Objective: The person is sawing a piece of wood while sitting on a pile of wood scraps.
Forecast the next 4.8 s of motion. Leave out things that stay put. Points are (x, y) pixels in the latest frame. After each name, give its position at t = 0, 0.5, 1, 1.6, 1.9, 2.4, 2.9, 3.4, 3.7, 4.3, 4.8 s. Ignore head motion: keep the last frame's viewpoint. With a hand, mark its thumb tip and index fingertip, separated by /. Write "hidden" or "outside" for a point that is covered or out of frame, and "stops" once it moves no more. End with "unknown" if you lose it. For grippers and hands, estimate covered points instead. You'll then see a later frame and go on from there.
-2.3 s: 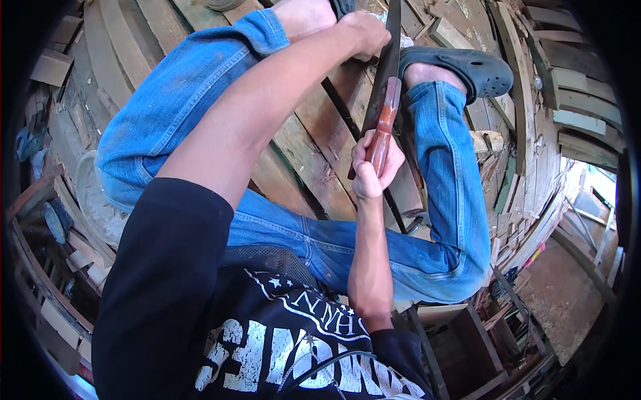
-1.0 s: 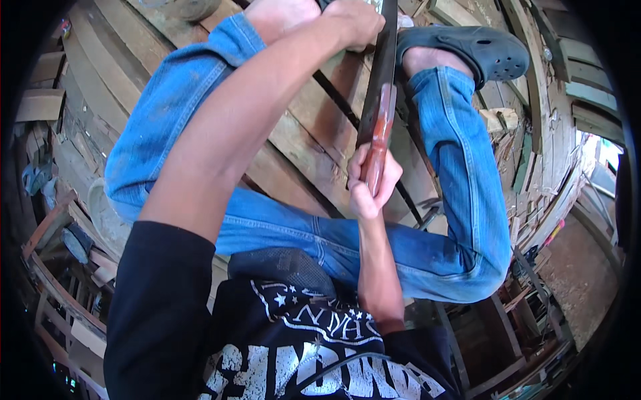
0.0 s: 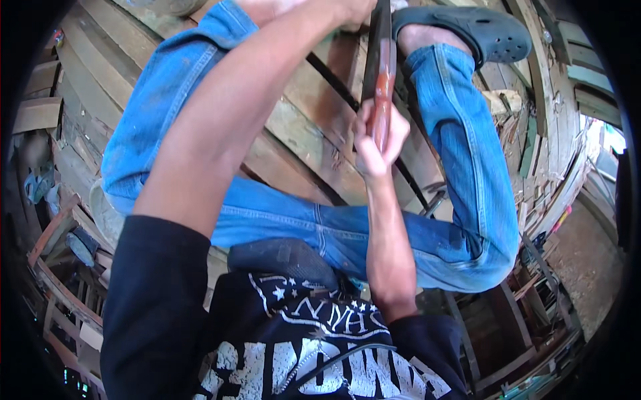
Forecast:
hand saw with reddish-brown handle: (382, 58) (365, 94) (380, 73) (377, 71) (370, 84) (378, 75) (383, 62) (369, 75) (373, 77) (386, 84) (368, 119)
right hand: (356, 137)/(361, 126) (348, 172)/(352, 163) (356, 153)/(361, 143) (357, 152)/(361, 141) (345, 174)/(352, 155) (361, 158)/(362, 149) (362, 139)/(366, 131) (354, 147)/(358, 140) (359, 141)/(358, 137) (365, 162)/(366, 158) (348, 206)/(355, 196)

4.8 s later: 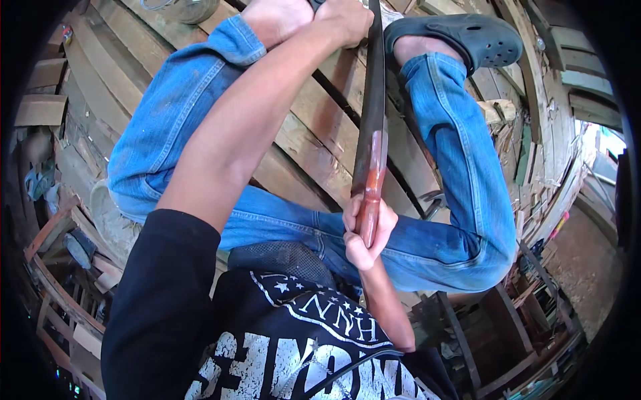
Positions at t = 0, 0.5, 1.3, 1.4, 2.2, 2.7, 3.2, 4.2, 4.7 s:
hand saw with reddish-brown handle: (373, 128) (377, 111) (385, 86) (372, 110) (384, 88) (385, 107) (382, 86) (387, 97) (389, 78)
right hand: (351, 212)/(358, 202) (356, 204)/(361, 197) (361, 174)/(365, 168) (356, 196)/(359, 192) (358, 185)/(365, 173) (372, 208)/(373, 184) (367, 183)/(371, 169) (383, 197)/(383, 188) (375, 172)/(379, 163)

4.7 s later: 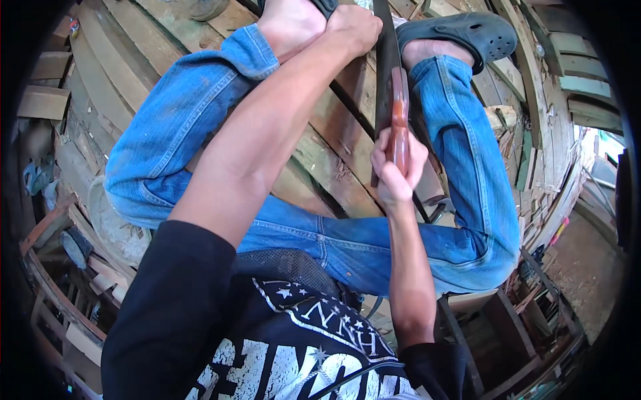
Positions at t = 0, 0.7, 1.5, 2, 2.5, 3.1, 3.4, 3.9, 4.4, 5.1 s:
hand saw with reddish-brown handle: (393, 80) (396, 89) (387, 96) (393, 72) (391, 112) (389, 86) (390, 76) (389, 95) (388, 66) (407, 68)
left hand: (367, 35)/(362, 35) (364, 33)/(363, 33) (365, 36)/(362, 37) (363, 33)/(361, 33) (365, 34)/(360, 36) (360, 36)/(355, 36) (362, 36)/(356, 37) (361, 36)/(357, 38) (352, 34)/(347, 30) (355, 37)/(351, 32)
right hand: (380, 172)/(384, 164) (383, 173)/(385, 162) (375, 171)/(377, 170) (376, 152)/(380, 147) (373, 188)/(380, 184) (372, 179)/(376, 174) (369, 157)/(375, 149) (373, 181)/(380, 175) (368, 144)/(377, 138) (411, 102)/(398, 111)

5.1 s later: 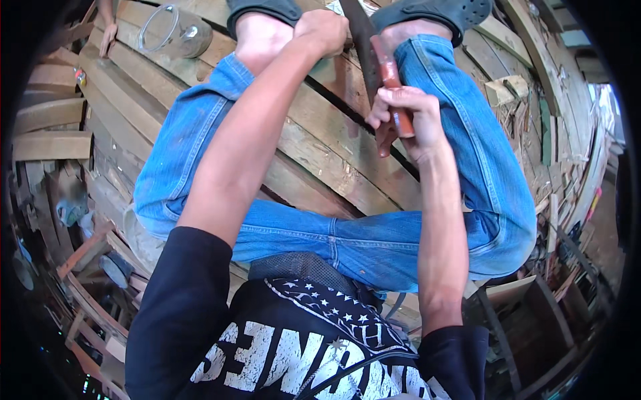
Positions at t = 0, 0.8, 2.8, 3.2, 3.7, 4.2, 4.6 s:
hand saw with reddish-brown handle: (376, 58) (368, 60) (381, 135) (378, 130) (385, 122) (392, 122) (384, 132)
left hand: (334, 39)/(331, 35) (340, 37)/(341, 33) (337, 37)/(336, 31) (337, 36)/(335, 28) (341, 34)/(338, 36) stops
right hand: (387, 91)/(378, 103) (388, 70)/(389, 107) (394, 181)/(384, 216) (363, 228)/(384, 196) (394, 208)/(397, 210) (396, 214)/(400, 204) (389, 222)/(391, 216)

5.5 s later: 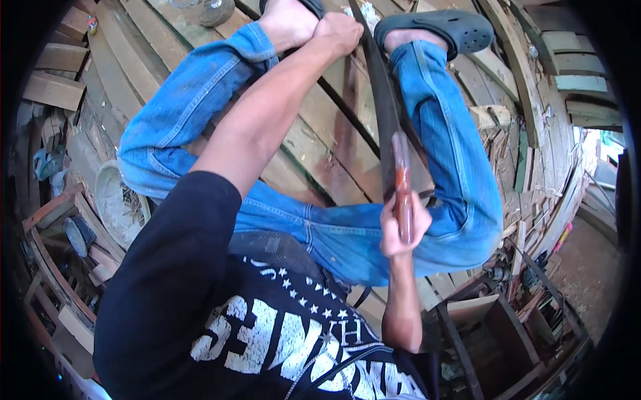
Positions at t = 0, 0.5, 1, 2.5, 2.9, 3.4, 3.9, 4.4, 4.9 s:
hand saw with reddish-brown handle: (392, 128) (376, 100) (384, 122) (376, 83) (380, 102) (377, 84) (386, 97) (382, 93) (373, 94)
right hand: (387, 198)/(389, 186) (370, 175)/(371, 168) (380, 191)/(381, 178) (369, 151)/(370, 142) (376, 168)/(377, 154) (377, 158)/(377, 152) (381, 176)/(383, 167) (380, 166)/(382, 162) (374, 158)/(373, 147)

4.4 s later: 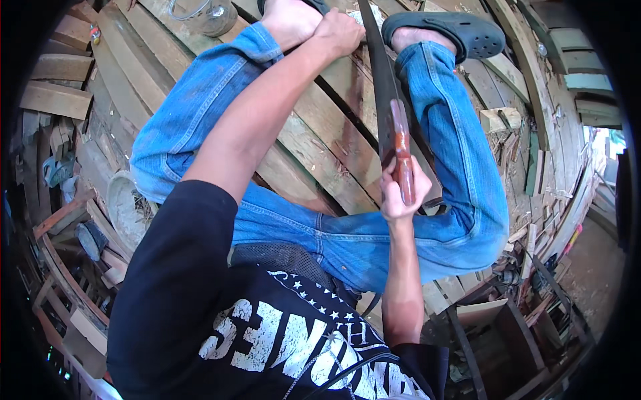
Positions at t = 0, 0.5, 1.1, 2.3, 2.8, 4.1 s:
hand saw with reddish-brown handle: (390, 102) (380, 103) (378, 83) (381, 69) (379, 75) (386, 118)
right hand: (388, 177)/(390, 173) (383, 169)/(381, 158) (371, 141)/(373, 136) (373, 129)/(375, 124) (373, 133)/(374, 119) (403, 153)/(389, 192)

